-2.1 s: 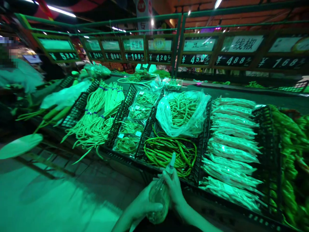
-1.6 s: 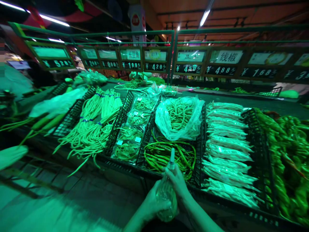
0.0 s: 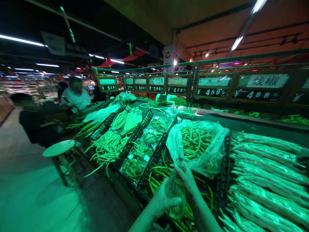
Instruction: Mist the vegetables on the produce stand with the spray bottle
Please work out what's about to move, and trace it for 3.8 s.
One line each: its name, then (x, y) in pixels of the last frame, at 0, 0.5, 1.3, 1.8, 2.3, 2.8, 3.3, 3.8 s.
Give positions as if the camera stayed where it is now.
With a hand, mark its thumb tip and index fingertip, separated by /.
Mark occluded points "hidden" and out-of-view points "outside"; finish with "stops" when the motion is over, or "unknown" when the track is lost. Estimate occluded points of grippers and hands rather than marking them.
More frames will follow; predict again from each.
clear plastic spray bottle: (176, 191) (200, 206) (99, 191) (121, 198) (120, 185) (132, 169) (118, 143) (113, 152)
left hand: (181, 202)/(177, 178) (205, 230)/(206, 203) (96, 196)/(109, 185) (106, 209)/(128, 195) unknown
right hand: (175, 164)/(176, 162) (203, 179)/(206, 177) (105, 168)/(111, 170) (132, 178)/(138, 182) (125, 170)/(131, 167) (140, 151)/(145, 152) unknown

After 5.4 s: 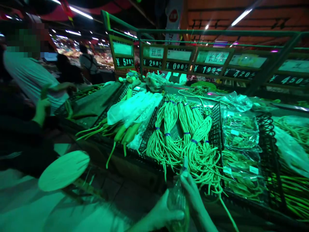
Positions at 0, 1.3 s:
clear plastic spray bottle: (179, 201) (174, 173)
left hand: (182, 218)/(181, 194) (175, 181)/(176, 167)
right hand: (174, 172)/(173, 173) (177, 151)/(176, 152)

